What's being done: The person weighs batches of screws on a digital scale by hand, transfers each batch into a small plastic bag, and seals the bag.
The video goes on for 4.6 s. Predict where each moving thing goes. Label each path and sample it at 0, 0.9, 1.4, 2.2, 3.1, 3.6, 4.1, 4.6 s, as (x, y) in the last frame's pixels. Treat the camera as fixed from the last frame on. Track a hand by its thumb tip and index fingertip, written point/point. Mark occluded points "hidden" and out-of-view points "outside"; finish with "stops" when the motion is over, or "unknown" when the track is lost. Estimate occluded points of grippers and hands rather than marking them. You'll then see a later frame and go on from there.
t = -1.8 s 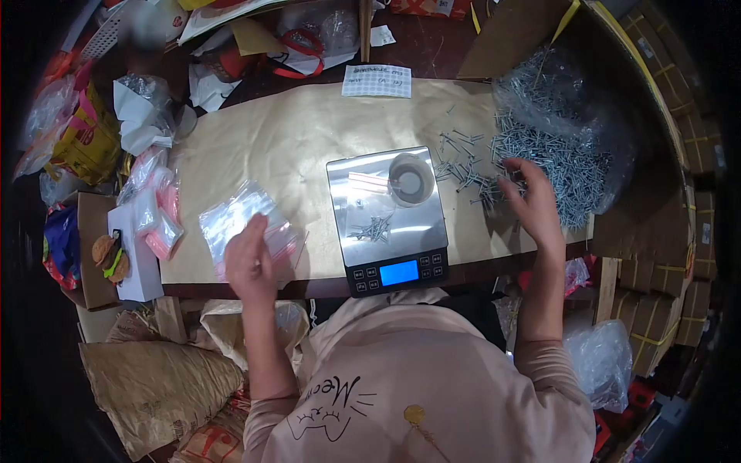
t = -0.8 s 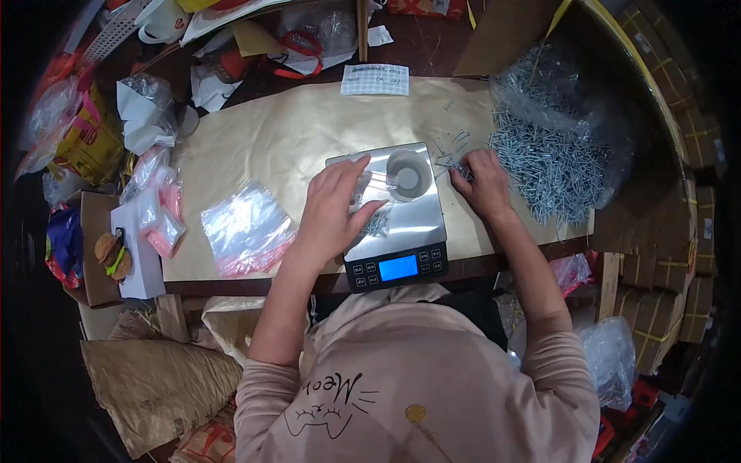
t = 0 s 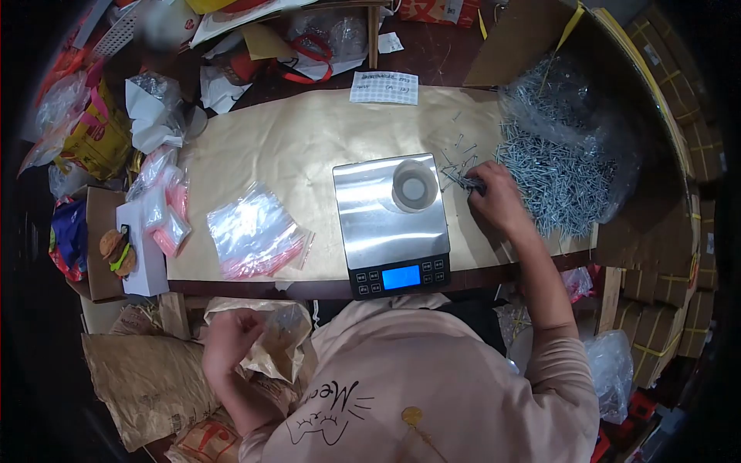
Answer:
small round grey cup: (413, 186) (413, 186) (413, 186) (413, 186) (413, 186) (405, 195) (410, 236) (410, 206)
small clear zip bag: (289, 247) (296, 238) (323, 265) (350, 263) (355, 249) (370, 242) (390, 246) (384, 240)
batch of silver screws: (470, 183) (409, 187) (409, 192) (409, 192) (409, 192) (407, 196) (402, 244) (380, 243)
left hand: (263, 330)/(260, 322) (299, 250)/(299, 242) (303, 263)/(298, 267) (338, 266)/(330, 263) (357, 255)/(343, 261) (367, 255)/(364, 252) (388, 262)/(397, 253) (369, 254)/(368, 247)
right hand: (478, 194)/(472, 177) (418, 186)/(415, 173) (488, 149)/(475, 141) (434, 166)/(417, 159) (437, 187)/(436, 192) (404, 222)/(413, 168) (419, 259)/(393, 225) (414, 223)/(415, 183)

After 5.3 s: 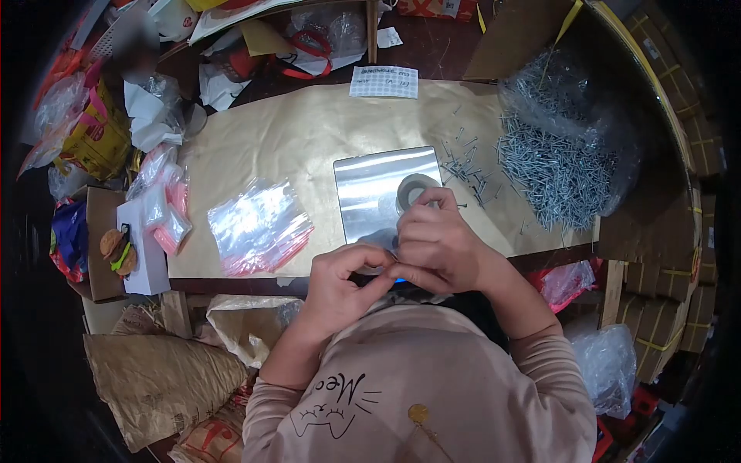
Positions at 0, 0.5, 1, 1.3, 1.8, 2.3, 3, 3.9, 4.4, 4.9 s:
small clear zip bag: (382, 250) (339, 272) (288, 317) (288, 317) hidden hidden hidden hidden hidden hidden
small clear zip bag: hidden hidden hidden hidden (302, 212) (312, 223) (383, 249) (364, 246) stops
batch of silver screws: (357, 258) (342, 272) (288, 320) (288, 320) hidden hidden hidden hidden hidden hidden
batch of silver screws: hidden hidden hidden (488, 176) (489, 165) (420, 195) stops
left hand: (388, 274)/(388, 264) (312, 293)/(312, 284) (287, 297)/(279, 283) (288, 282)/(282, 269) (307, 242)/(310, 234) (312, 239)/(316, 226) (393, 259)/(381, 248) (358, 264)/(351, 264) (351, 261)/(346, 262) (359, 262)/(355, 261)
right hand: (394, 274)/(410, 263) (451, 224)/(448, 194) (456, 162)/(452, 146) (489, 191)/(485, 164) (499, 168)/(493, 155) (430, 199)/(420, 187) (390, 244)/(385, 234) (474, 199)/(488, 195) (483, 196)/(488, 193) (472, 194)/(474, 183)

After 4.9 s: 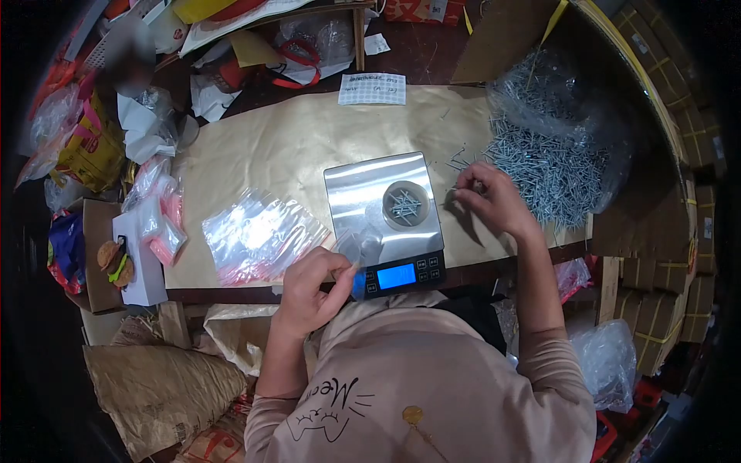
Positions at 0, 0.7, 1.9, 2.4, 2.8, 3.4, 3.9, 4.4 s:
small clear zip bag: (357, 250) (346, 243) (377, 251) (378, 260) (342, 279) (286, 327) hidden hidden
batch of silver screws: (404, 206) (404, 206) hidden hidden (346, 281) hidden hidden hidden
left hand: (350, 269)/(346, 268) (339, 262)/(337, 257) (365, 270)/(364, 256) (374, 282)/(368, 280) (317, 299)/(304, 302) (292, 297)/(284, 287) (296, 286)/(292, 280) (315, 276)/(311, 269)
right hand: (461, 198)/(463, 186) (410, 237)/(415, 174) (399, 253)/(403, 247) (393, 280)/(403, 269) (423, 227)/(421, 202) (533, 177)/(545, 154) (538, 164)/(539, 155) (556, 202)/(563, 197)

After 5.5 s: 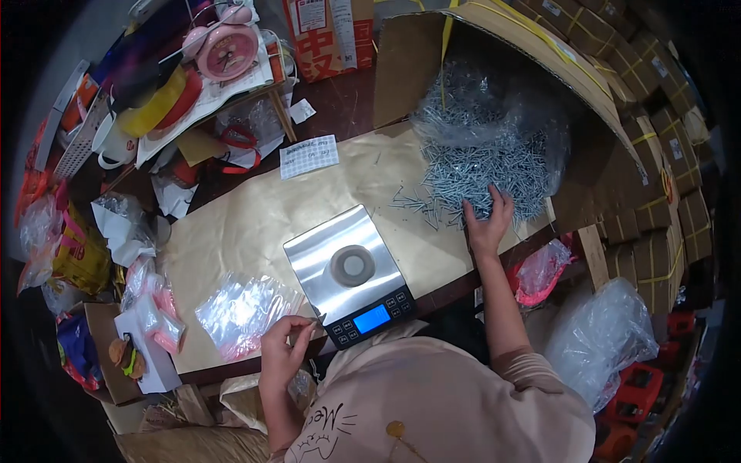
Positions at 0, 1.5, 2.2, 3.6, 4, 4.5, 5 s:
small clear zip bag: hidden hidden hidden (278, 299) (277, 297) (301, 327) (324, 315)
batch of silver screws: hidden hidden (415, 185) (343, 271) stops
left hand: (309, 329)/(306, 324) (317, 334)/(314, 330) (316, 336)/(313, 331) (293, 319)/(290, 310) (284, 310)/(281, 303) (297, 321)/(290, 325) (325, 318)/(313, 305)
right hand: (466, 205)/(491, 187) (413, 166)/(412, 157) (415, 147)/(401, 159) (392, 178)/(392, 187) (418, 184)/(415, 178) (349, 259)/(344, 258) (320, 287)/(321, 292)

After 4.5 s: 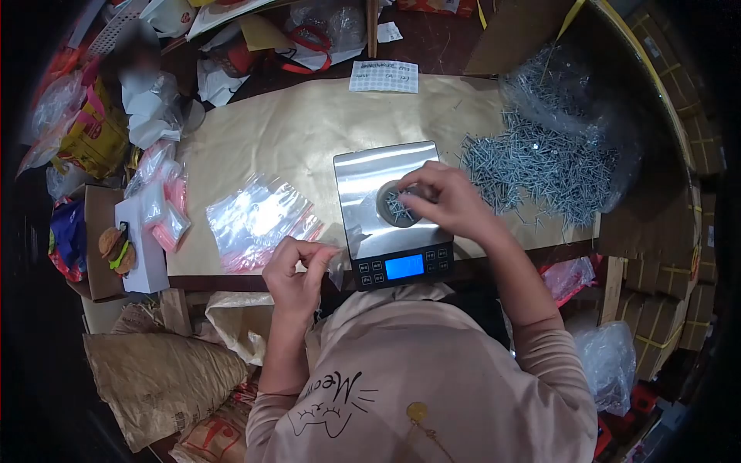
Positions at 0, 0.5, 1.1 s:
small clear zip bag: (335, 255) (374, 247) (354, 241)
left hand: (330, 247)/(320, 249) (369, 252)/(361, 233) (349, 255)/(331, 265)
right hand: (411, 193)/(406, 191) (381, 213)/(375, 220) (397, 205)/(413, 201)

